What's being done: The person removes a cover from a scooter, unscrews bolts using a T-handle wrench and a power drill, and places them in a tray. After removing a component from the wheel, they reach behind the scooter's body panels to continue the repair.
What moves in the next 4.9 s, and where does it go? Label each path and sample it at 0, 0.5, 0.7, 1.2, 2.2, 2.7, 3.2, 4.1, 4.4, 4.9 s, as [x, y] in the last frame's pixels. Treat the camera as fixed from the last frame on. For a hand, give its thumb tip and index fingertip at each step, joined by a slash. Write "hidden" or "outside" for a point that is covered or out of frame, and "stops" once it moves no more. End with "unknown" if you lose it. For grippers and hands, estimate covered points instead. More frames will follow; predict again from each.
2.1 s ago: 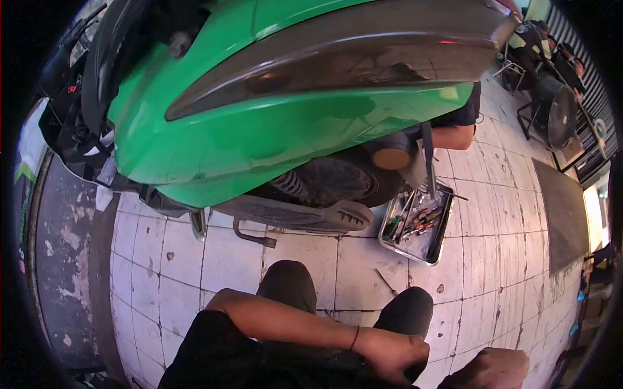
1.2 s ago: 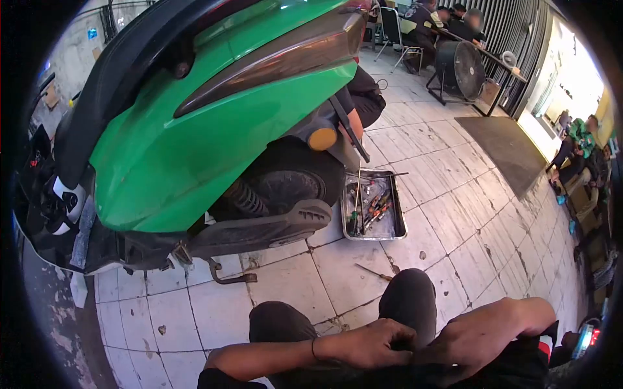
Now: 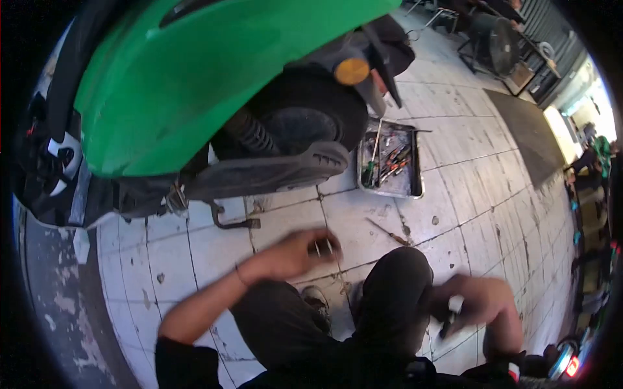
dark-handled screwdriver: [389, 232] [376, 232] [342, 218] [329, 216] [339, 199] [338, 199] [330, 196] [344, 168] [337, 224] [353, 238]
small gray plastic trim insert: [304, 182] [304, 182] [304, 182] [304, 182] [304, 182] [304, 182] [303, 180] [301, 177] [292, 186] [335, 221]
left hand: [340, 255]/[335, 248] [335, 218]/[324, 215] [336, 193]/[335, 195] [328, 186]/[330, 186] [325, 148]/[305, 137] [332, 156]/[305, 138] [328, 157]/[306, 140] [310, 171]/[278, 167] [312, 174]/[299, 178] [345, 226]/[331, 222]
right hand: [439, 333]/[421, 310] [375, 236]/[376, 230] [347, 226]/[348, 219] [323, 231]/[327, 218] [340, 208]/[338, 193] [340, 211]/[338, 195] [328, 209]/[328, 200] [361, 175]/[350, 165] [350, 238]/[346, 228] [386, 195]/[391, 177]

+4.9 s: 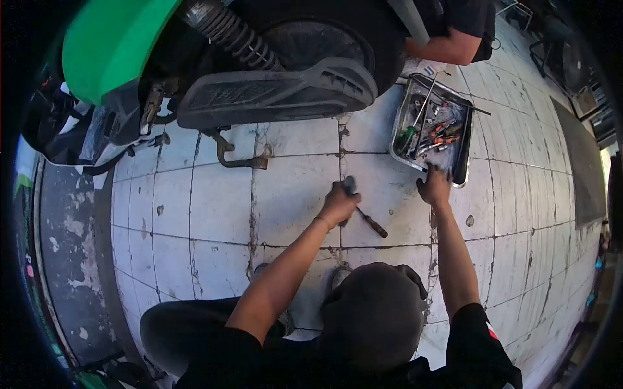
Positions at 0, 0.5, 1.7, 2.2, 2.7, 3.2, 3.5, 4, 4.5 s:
T-handle wrench: hidden hidden [426, 174] [420, 169] [428, 145] [287, 202] [284, 197] [276, 199] [279, 196]
metal tool tray: [432, 129] [423, 166] [416, 167] stops
small gray plastic trim insert: [349, 185] [406, 181] [400, 172] stops
left hand: [359, 194]/[345, 185] [401, 202]/[399, 184] [349, 223]/[349, 213] [320, 230]/[318, 219] [303, 207]/[299, 195] [300, 137]/[296, 139] [297, 133]/[289, 135] [292, 126]/[288, 134] [285, 146]/[273, 132]
right hand: [420, 170]/[431, 150] [398, 222]/[402, 213] [448, 171]/[445, 164] [428, 148]/[414, 142] [449, 117]/[448, 104] [287, 171]/[277, 181] [287, 168]/[276, 178] [278, 161]/[263, 163] [273, 162]/[266, 167]

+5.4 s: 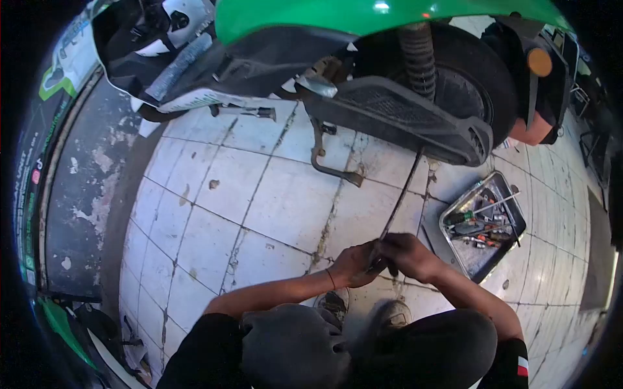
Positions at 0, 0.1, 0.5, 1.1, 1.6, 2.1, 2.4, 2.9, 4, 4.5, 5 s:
T-handle wrench: [397, 206] [393, 209] [400, 209] [413, 224] [421, 217] [433, 217] stops
left hand: [387, 265]/[383, 253] [395, 271]/[390, 266] [326, 216]/[325, 215] [425, 181]/[417, 179] [431, 169]/[418, 168] [440, 165]/[434, 171] [430, 168]/[425, 171] [431, 177]/[423, 179] [429, 184]/[420, 184] [430, 182]/[416, 182] [430, 172]/[419, 173]
right hand: [379, 246]/[376, 252] [376, 234]/[367, 229] [377, 231]/[378, 240] [401, 217]/[389, 233] [410, 205]/[395, 219] [409, 224]/[402, 228] [417, 217]/[397, 217] [409, 206]/[396, 221] [400, 218]/[396, 227] [391, 226]/[390, 231] [395, 226]/[391, 224]

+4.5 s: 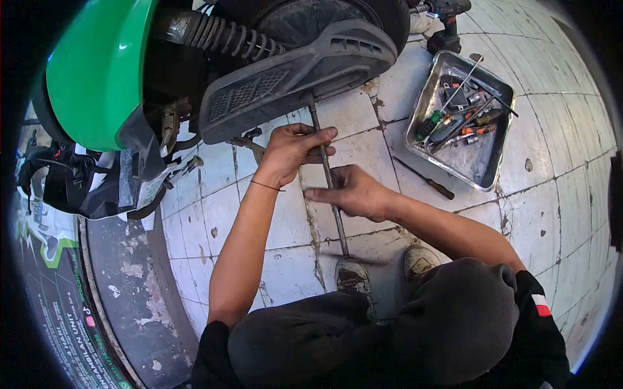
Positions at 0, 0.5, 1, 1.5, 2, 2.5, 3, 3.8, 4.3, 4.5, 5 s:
long gray plastic scooter cover: [297, 80] [297, 80] [297, 80] [297, 80] [297, 80] [297, 93] [280, 121] stops
T-handle wrench: [328, 177] [323, 176] [319, 180] [389, 200] [358, 200] [358, 200] [371, 196] [469, 133] [463, 130] stops
black cordless power drill: [448, 21] [448, 21] [448, 21] [448, 21] [448, 21] [448, 21] [448, 21] [448, 21] [448, 21] [448, 22] [515, 66]
small metal bolt: hidden hidden [305, 101] [314, 95] [385, 151] [471, 115] hidden hidden hidden hidden hidden
left hand: [330, 127]/[324, 134] [324, 117]/[323, 123] [302, 97]/[314, 99] [306, 93]/[313, 93] [391, 160]/[381, 154] [378, 89]/[356, 40] [357, 142]/[359, 114] [323, 268]/[321, 260] [328, 278]/[329, 272] [329, 263]/[331, 255] [382, 192]/[382, 162]
right hand: [313, 199]/[329, 198] [314, 198]/[324, 192] [326, 188]/[331, 198] [380, 210]/[392, 223] [383, 131]/[369, 144] [467, 116]/[475, 107] [386, 223]/[392, 214] [480, 153]/[487, 146] [447, 11]/outside [453, 14]/outside [524, 72]/[518, 44]

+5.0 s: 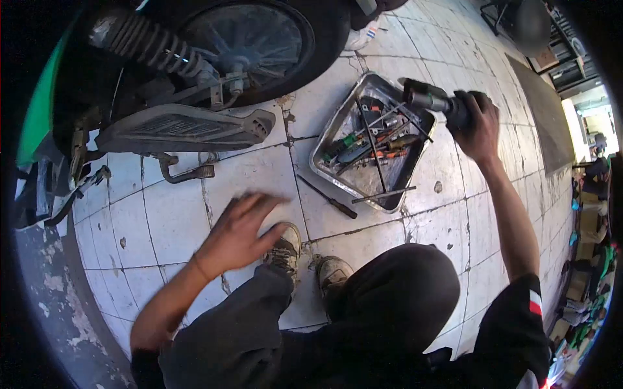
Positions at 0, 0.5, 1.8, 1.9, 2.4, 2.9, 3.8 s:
black cordless power drill: [446, 104] [434, 263] [446, 265] stops
small gray plastic trim insert: [354, 153] [354, 153] [369, 154] [371, 157] [380, 177] stops
left hand: [283, 227]/[285, 196] [396, 233]/[383, 227] [367, 152]/[366, 136] [376, 170]/[378, 157] [364, 153]/[363, 141] [370, 153]/[369, 140] [341, 174]/[341, 170]
right hand: [455, 114]/[459, 89] [447, 274]/[462, 241] [456, 268]/[474, 253] stops

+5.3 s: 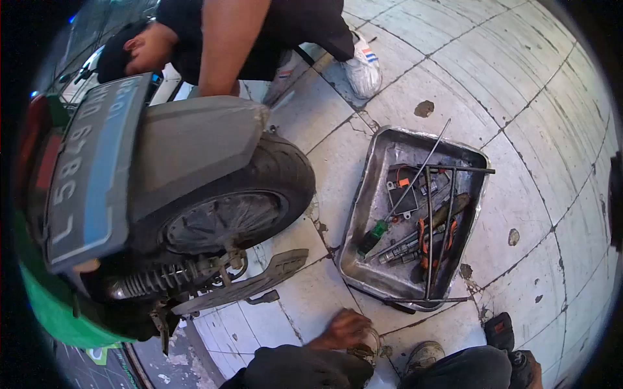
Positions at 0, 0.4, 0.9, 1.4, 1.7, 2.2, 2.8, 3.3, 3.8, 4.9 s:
metal tool tray: [414, 218] [414, 218] [414, 218] [414, 218] [414, 218] [423, 211] [442, 194] [443, 196] [445, 196] [439, 196]
black cordless power drill: [511, 352] [518, 340] [554, 261] [552, 259] [551, 262] [551, 263] [543, 255] [536, 253] [534, 254] [529, 253]
left hand: [367, 329]/[367, 326] [146, 248]/[136, 238] [146, 243]/[130, 232] [154, 246]/[138, 234] [300, 255]/[297, 231] [363, 209]/[354, 212] [387, 189]/[375, 190] [389, 192]/[375, 192] stops
right hand: [519, 357]/[524, 337] [528, 346]/[528, 332] [579, 261]/[575, 254] [587, 264]/[582, 256] [584, 268]/[580, 259] [574, 257]/[573, 249] [570, 242]/[568, 236] [564, 234]/[562, 231] [562, 235]/[561, 231] [554, 226]/[553, 221]

